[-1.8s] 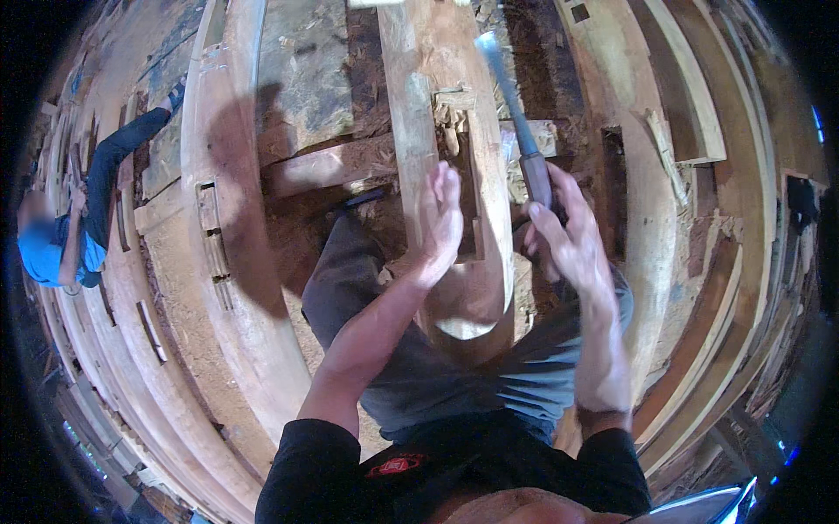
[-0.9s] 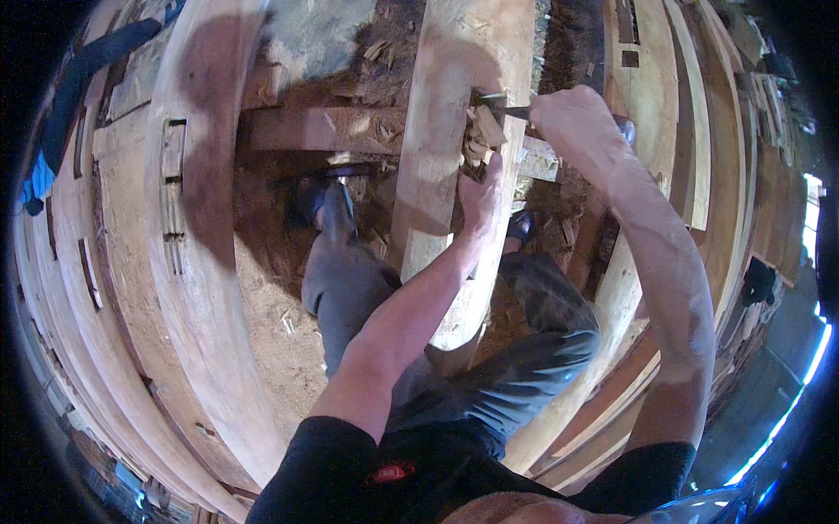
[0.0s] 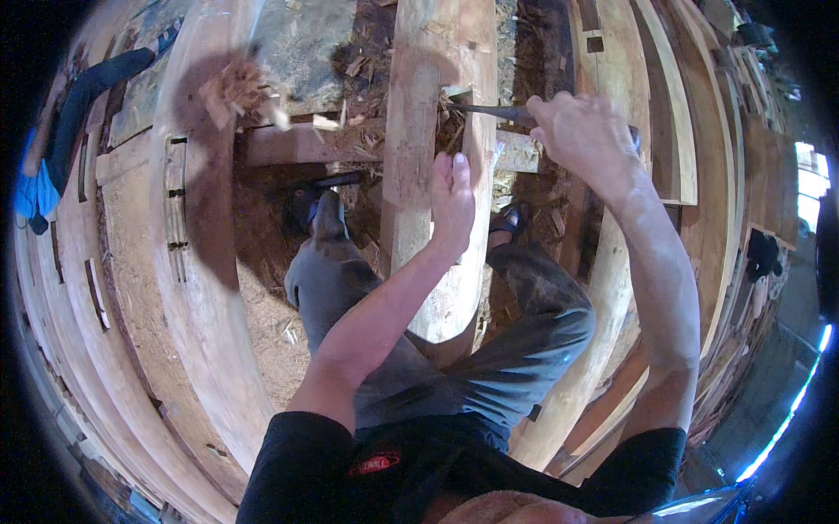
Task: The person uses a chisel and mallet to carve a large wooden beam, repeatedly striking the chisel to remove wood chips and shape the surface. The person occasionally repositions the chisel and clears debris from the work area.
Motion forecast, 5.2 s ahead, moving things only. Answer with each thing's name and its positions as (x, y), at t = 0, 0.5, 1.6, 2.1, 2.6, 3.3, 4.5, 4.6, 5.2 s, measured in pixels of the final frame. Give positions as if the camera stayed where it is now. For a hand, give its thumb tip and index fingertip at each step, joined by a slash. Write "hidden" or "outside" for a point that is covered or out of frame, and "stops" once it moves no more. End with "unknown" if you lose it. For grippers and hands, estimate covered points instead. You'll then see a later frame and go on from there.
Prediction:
long flat chisel with bluish blade: (531, 117) (511, 109) (584, 191) (576, 183) (581, 193) (518, 183) (487, 191) (493, 193) (502, 192)
chisel with round dark wooden handle: (336, 181) (336, 181) (336, 181) (336, 181) (336, 181) (336, 181) hidden hidden (322, 127)
reddish wooden bar mallet: hidden hidden (489, 160) (489, 160) (489, 160) (489, 160) (489, 160) (489, 160) (583, 180)
handful of wood chips: hidden (455, 141) hidden (428, 125) (353, 44) hidden hidden hidden hidden
left hand: (453, 154)/(443, 154) (465, 165)/(451, 167) (431, 174)/(445, 122) (427, 169)/(426, 145) (373, 72)/(356, 51) (373, 140)/(344, 89) (315, 203)/(321, 184) (313, 209)/(322, 188) (347, 132)/(332, 104)
right hand: (539, 121)/(541, 107) (517, 112)/(515, 114) (576, 216)/(579, 203) (569, 206)/(565, 195) (570, 211)/(566, 201) (505, 204)/(509, 192) (450, 214)/(455, 209) (450, 214)/(456, 209) (563, 185)/(572, 179)

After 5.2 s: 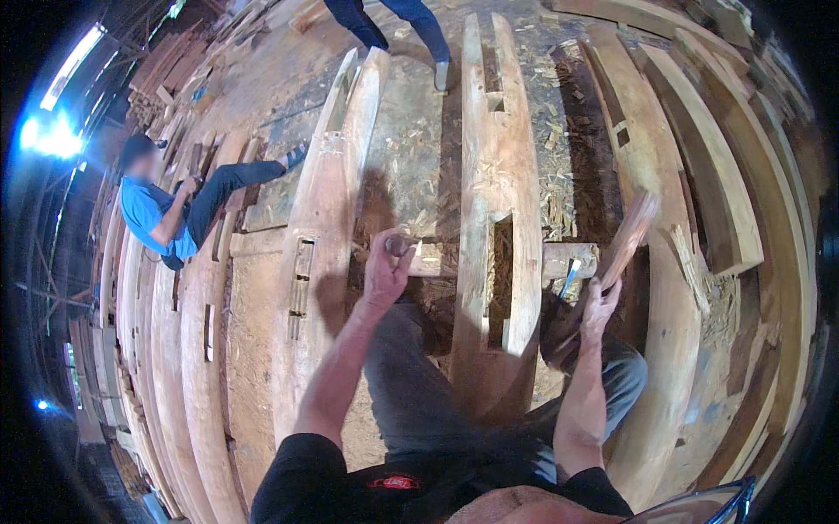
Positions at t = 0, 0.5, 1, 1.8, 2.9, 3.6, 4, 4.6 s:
chisel with round dark wooden handle: (397, 248) (442, 302) (493, 282) (552, 320) (536, 327) (536, 322) (536, 320) (519, 331)
reddish wooden bar mallet: (611, 269) (615, 400) (598, 423) (578, 431) (607, 411) (551, 362) (621, 429) (584, 373)
left hand: (410, 251)/(398, 233) (471, 305)/(453, 282) (515, 275)/(505, 267) (560, 335)/(548, 329) (546, 346)/(541, 331) (531, 342)/(528, 323) (547, 330)/(536, 320) (531, 348)/(526, 336)
right hand: (596, 279)/(608, 271) (632, 380)/(616, 373) (615, 409)/(596, 391) (591, 421)/(572, 413) (590, 433)/(633, 395) (556, 423)/(586, 382) (608, 432)/(638, 399) (578, 427)/(611, 390)

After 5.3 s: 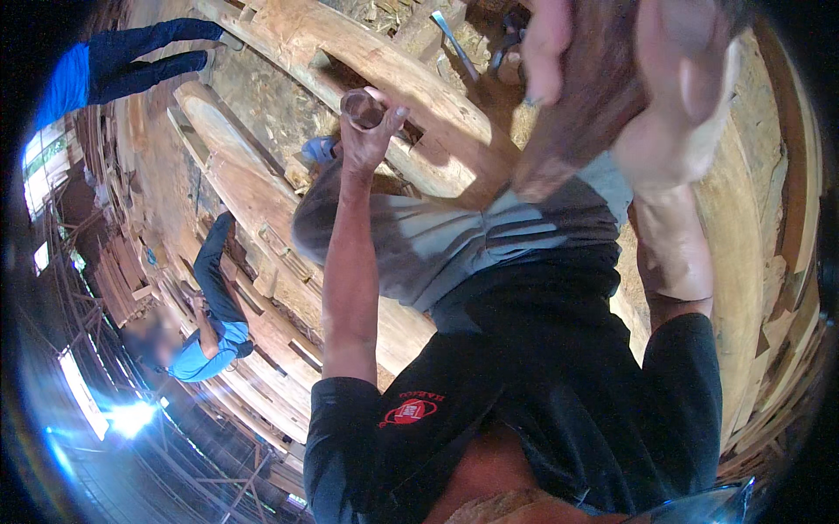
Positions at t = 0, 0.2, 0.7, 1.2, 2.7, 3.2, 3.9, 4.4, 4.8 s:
chisel with round dark wooden handle: (366, 113) (327, 88) (348, 92) (338, 110) (332, 107) (333, 118) (355, 112) (327, 102) (353, 92)
reddish wooden bar mallet: (603, 72) (405, 121) (605, 38) (500, 39) (375, 74) (375, 88) (394, 62) (412, 77) (578, 43)
left hand: (404, 109)/(390, 110) (357, 83)/(350, 85) (383, 80)/(373, 88) (380, 92)/(371, 98) (360, 82)/(351, 90) (338, 80)/(339, 93) (380, 96)/(365, 96) (323, 72)/(319, 77) (381, 77)/(371, 84)
right hand: (549, 151)/outside (496, 157)/(478, 85) (589, 56)/(570, 9) (499, 58)/outside (456, 122)/(441, 59) (460, 127)/(454, 78) (470, 115)/(453, 46) (488, 126)/(479, 67) (538, 56)/outside

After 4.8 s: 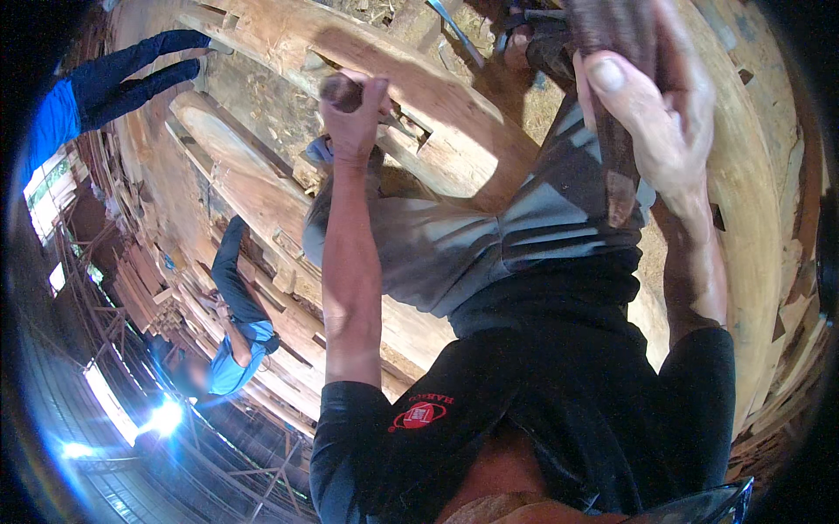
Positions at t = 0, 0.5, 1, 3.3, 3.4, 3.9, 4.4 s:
chisel with round dark wooden handle: (351, 97) (348, 117) (321, 82) (411, 75) (389, 91) (358, 116) (359, 108)
reddish wooden bar mallet: (616, 59) (569, 80) (551, 60) hidden (393, 77) (553, 47) (578, 95)
left hand: (380, 78)/(370, 87) (378, 94)/(369, 103) (344, 59)/(340, 72) (438, 81)/(415, 81) (423, 92)/(402, 95) (392, 104)/(380, 108) (390, 104)/(374, 109)
right hand: (568, 81)/outside (453, 94)/outside (524, 91)/(534, 15) unknown

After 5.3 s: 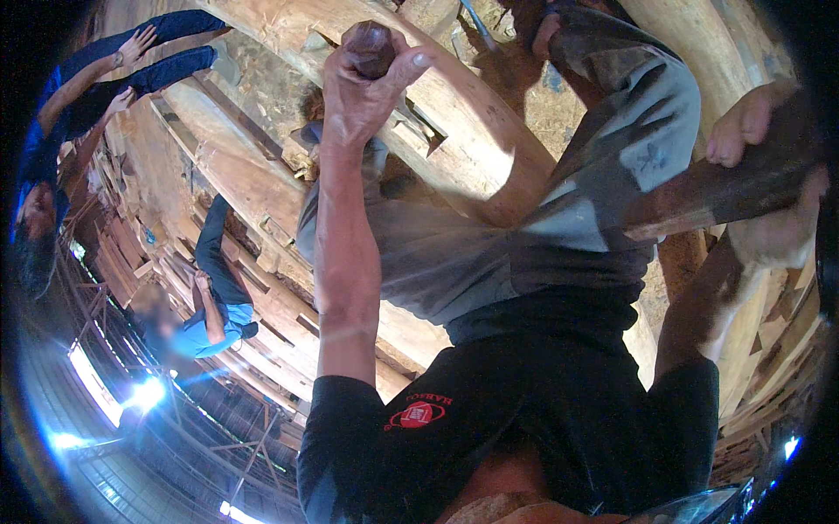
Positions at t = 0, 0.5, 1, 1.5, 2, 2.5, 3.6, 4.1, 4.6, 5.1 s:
chisel with round dark wooden handle: (374, 58) (368, 103) (389, 121) (361, 120) (423, 69) (376, 60) (425, 87) (412, 127) (305, 117) (331, 96)
reddish wooden bar mallet: (741, 183) (610, 73) (426, 131) (396, 123) (598, 83) (713, 132) (752, 301) (625, 108) (638, 116) (661, 98)
left hand: (433, 56)/(408, 53) (424, 94)/(404, 93) (393, 82)/(390, 80) (401, 89)/(391, 94) (438, 58)/(428, 60) (408, 47)/(399, 59) (472, 96)/(445, 93) (433, 112)/(426, 121) (319, 89)/(302, 84) (356, 63)/(355, 70)
right hand: (806, 156)/(744, 70) (598, 132)/(630, 99) (528, 184)/(557, 145) (509, 182)/(546, 124) (585, 100)/(590, 103) (751, 98)/(685, 48) (751, 212)/(728, 141) (611, 163)/(631, 149) (629, 158)/(633, 152) (654, 129)/(653, 116)

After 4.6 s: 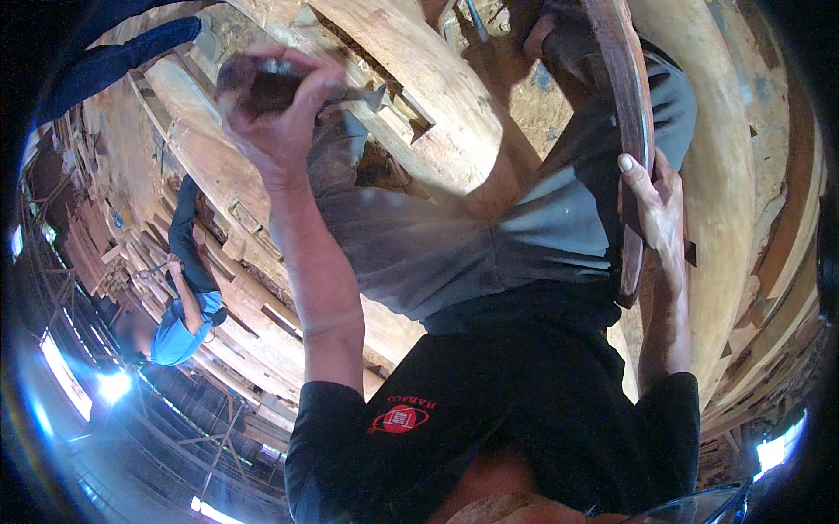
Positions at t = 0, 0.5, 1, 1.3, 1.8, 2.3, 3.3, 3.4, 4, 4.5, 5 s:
chisel with round dark wooden handle: (291, 89) (323, 68) (372, 65) (392, 85) (378, 92) (385, 105) (378, 106) (340, 82) (374, 93) (370, 106) hidden
reddish wooden bar mallet: (632, 118) (661, 103) (705, 135) (623, 78) (645, 134) (703, 172) (435, 97) (500, 62) (585, 81) (510, 57) (436, 128)
left hand: (311, 59)/(291, 54) (355, 35)/(351, 43) (419, 57)/(399, 67) (444, 94)/(417, 97) (427, 96)/(404, 95) (433, 103)/(416, 99) (413, 79)/(396, 77) (393, 82)/(382, 80) (424, 101)/(403, 95) (422, 110)/(400, 89) (397, 112)/(374, 80)
right hand: (621, 158)/(622, 153) (653, 131)/(649, 119) (688, 149)/(681, 42) (610, 142)/(632, 49) (593, 183)/(614, 52) (568, 213)/(618, 65) (552, 183)/(556, 92) (561, 176)/(576, 76) (572, 170)/(613, 37) (563, 202)/(599, 61) (527, 201)/(524, 93)

